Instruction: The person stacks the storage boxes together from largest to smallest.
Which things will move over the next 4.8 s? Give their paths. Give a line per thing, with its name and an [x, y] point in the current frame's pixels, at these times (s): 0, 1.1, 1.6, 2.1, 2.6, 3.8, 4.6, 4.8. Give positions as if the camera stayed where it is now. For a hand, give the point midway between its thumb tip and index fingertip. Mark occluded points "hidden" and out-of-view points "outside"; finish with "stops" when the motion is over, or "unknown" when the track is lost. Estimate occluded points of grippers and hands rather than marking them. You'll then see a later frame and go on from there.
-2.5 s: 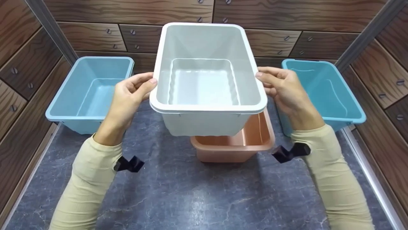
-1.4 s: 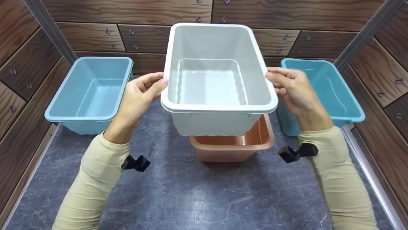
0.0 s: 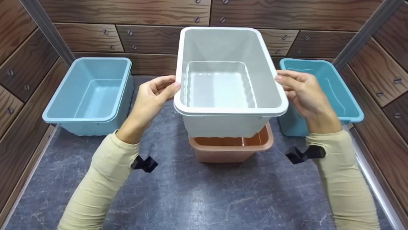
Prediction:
white plastic storage box: [228, 82] [232, 84] [234, 86] [234, 88] [233, 90] [232, 93] stops
left hand: [186, 87] [192, 89] [194, 91] [194, 93] [195, 95] [197, 99] [197, 102] [197, 104]
right hand: [277, 79] [281, 82] [281, 84] [280, 86] [279, 88] [276, 92] [274, 95] [273, 96]

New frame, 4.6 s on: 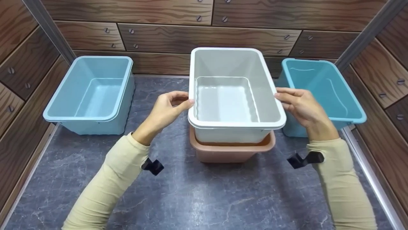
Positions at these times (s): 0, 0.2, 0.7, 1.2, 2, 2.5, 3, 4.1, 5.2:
white plastic storage box: [233, 95] [233, 95] [233, 96] [233, 97] [233, 98] [233, 99] [233, 100] [232, 101] [232, 103]
left hand: [199, 102] [198, 103] [199, 105] [199, 107] [201, 109] [202, 111] [201, 112] [202, 116] [203, 118]
right hand: [277, 96] [276, 97] [276, 99] [275, 101] [275, 104] [275, 105] [274, 106] [272, 109] [271, 111]

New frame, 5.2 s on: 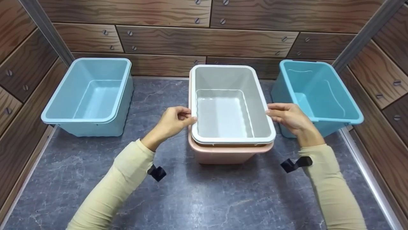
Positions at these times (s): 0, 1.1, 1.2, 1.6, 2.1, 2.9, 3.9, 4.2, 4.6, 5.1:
white plastic storage box: [230, 104] [229, 105] [229, 105] [229, 105] [228, 105] [228, 105] [219, 106] [215, 107] stops
pink plastic storage box: [229, 152] [229, 152] [229, 152] [229, 152] [229, 152] [229, 152] [221, 154] [216, 155] stops
left hand: [201, 120] [200, 121] [200, 120] [200, 121] [200, 122] [198, 120] [190, 121] [185, 122] [184, 122] [180, 120]
right hand: [269, 113] [268, 113] [268, 114] [268, 114] [268, 115] [267, 112] [259, 113] stops

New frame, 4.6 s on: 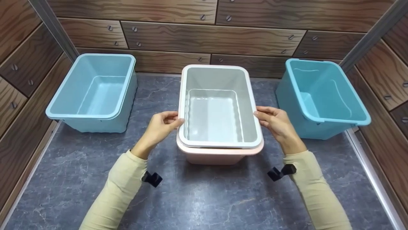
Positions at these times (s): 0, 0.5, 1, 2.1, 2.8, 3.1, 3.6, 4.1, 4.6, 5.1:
light blue plastic storage box: [94, 93] [94, 93] [94, 93] [94, 93] [94, 93] [94, 94] [95, 93] [101, 92] stops
left hand: [188, 120] [183, 118] [164, 113] [109, 117] [84, 122] [83, 120] [87, 119] [100, 119] [94, 122] [87, 117]
right hand: [259, 114] [262, 112] [264, 107] [248, 106] [244, 105] [243, 104] [244, 104] [242, 105] [237, 108] [232, 110]

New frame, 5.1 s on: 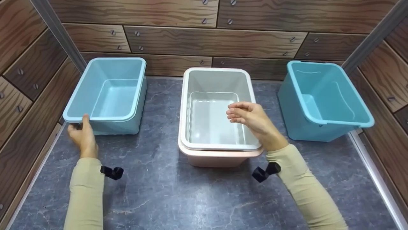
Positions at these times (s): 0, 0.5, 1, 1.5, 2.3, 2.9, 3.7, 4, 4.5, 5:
light blue plastic storage box: [107, 96] [109, 97] [113, 98] [116, 99] [116, 99] [117, 100] [122, 102] [122, 102] stops
left hand: [90, 120] [95, 120] [97, 122] [100, 123] [97, 123] [99, 125] [100, 127] [99, 126] [100, 127] [102, 129]
right hand: [234, 112] [220, 118] [207, 126] [194, 129] [162, 150] [157, 159] [162, 155] [162, 152] [163, 144] [162, 136]

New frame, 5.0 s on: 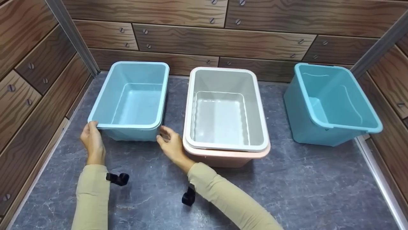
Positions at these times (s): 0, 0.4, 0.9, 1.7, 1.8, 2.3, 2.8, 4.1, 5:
light blue plastic storage box: [131, 101] [132, 101] [137, 103] [141, 105] [141, 105] [141, 105] [140, 105] [137, 104] [135, 102]
left hand: [108, 125] [108, 126] [110, 131] [109, 120] [109, 119] [110, 119] [110, 119] [107, 118] [102, 113]
right hand: [167, 134] [167, 134] [170, 138] [176, 132] [177, 131] [177, 127] [177, 126] [174, 125] [174, 118]

